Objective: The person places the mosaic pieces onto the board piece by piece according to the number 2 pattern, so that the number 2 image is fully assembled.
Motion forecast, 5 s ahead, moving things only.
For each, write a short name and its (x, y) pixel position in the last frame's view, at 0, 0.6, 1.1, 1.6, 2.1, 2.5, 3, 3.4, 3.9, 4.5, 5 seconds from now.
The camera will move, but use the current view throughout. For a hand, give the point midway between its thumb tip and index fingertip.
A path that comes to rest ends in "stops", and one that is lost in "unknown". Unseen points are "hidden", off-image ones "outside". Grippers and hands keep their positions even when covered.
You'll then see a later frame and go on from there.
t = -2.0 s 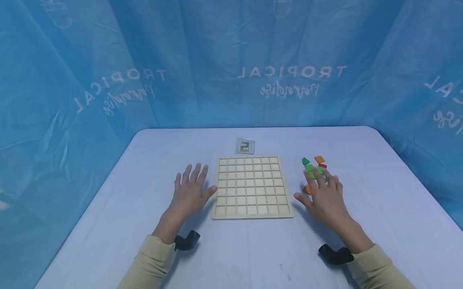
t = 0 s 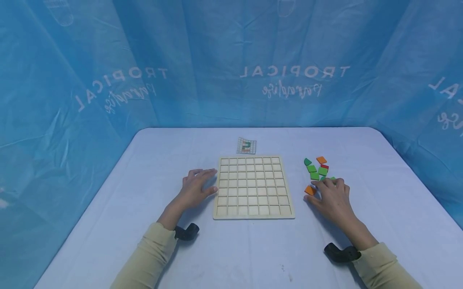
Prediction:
orange square tile: (310, 190) (310, 190) (310, 190) (310, 191) (310, 191) (309, 189) (302, 185) (291, 183) (278, 180) (266, 176) (259, 174)
right hand: (304, 190) (305, 191) (305, 191) (307, 191) (307, 190) (306, 188) (298, 185) (287, 183) (273, 180) (261, 176) (254, 173)

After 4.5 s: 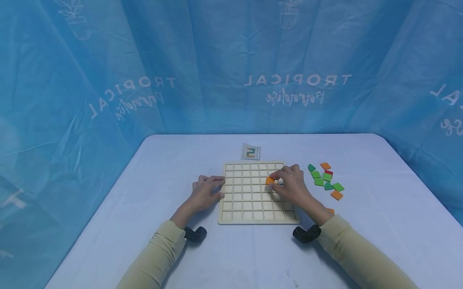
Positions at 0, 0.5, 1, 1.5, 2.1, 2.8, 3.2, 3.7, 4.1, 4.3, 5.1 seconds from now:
orange square tile: (270, 181) (263, 178) (256, 175) (251, 172) (247, 170) stops
right hand: (266, 180) (258, 177) (251, 174) (245, 170) (241, 170) (241, 171) (241, 173) (241, 172) (245, 169) (248, 169) (272, 172)

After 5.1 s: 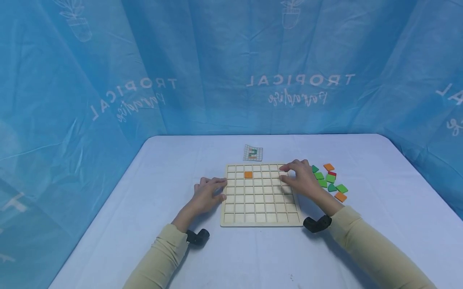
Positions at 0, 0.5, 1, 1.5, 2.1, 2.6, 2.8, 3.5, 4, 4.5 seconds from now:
light green square tile: (323, 183) (323, 183) (323, 183) (323, 183) (323, 183) (322, 185) (322, 185) (314, 184) (295, 180) (280, 178)
right hand: (274, 173) (293, 175) (309, 179) (314, 182) (317, 184) (317, 185) (317, 185) (308, 183) (289, 180) (274, 178)

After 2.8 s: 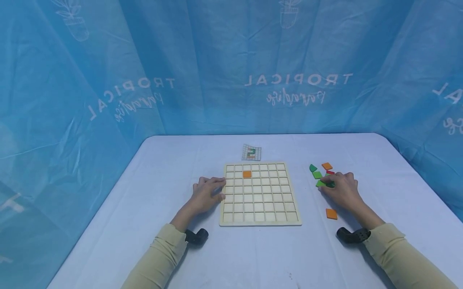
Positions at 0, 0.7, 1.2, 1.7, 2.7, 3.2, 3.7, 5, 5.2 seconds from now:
light green square tile: (320, 184) (312, 183) (293, 179) (278, 177) (261, 172) (257, 172) stops
right hand: (315, 184) (306, 182) (288, 179) (273, 177) (255, 171) (251, 171) (250, 172) (251, 171) (254, 170)

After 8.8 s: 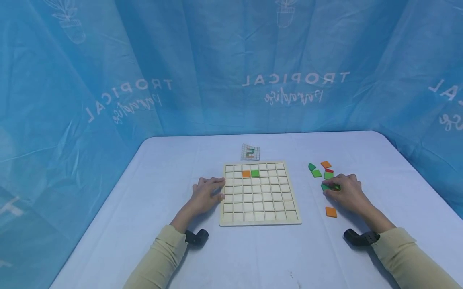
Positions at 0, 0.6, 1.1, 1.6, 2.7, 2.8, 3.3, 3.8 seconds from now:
dark green cut-corner tile: (326, 188) (319, 185) (299, 176) (280, 170) (265, 168) (265, 168) (263, 170) (263, 172)
right hand: (319, 187) (313, 184) (292, 176) (273, 171) (258, 170) stops

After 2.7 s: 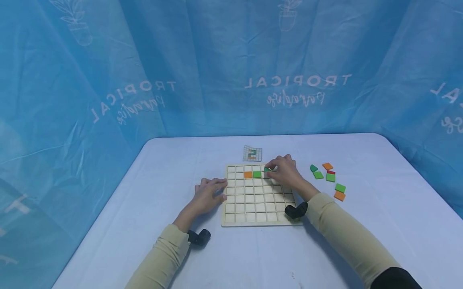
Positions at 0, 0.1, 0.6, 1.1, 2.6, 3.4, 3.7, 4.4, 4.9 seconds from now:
right hand: (260, 171) (259, 171) (257, 172) (257, 173) (261, 171) (281, 173) (291, 173) (307, 173) (310, 174)

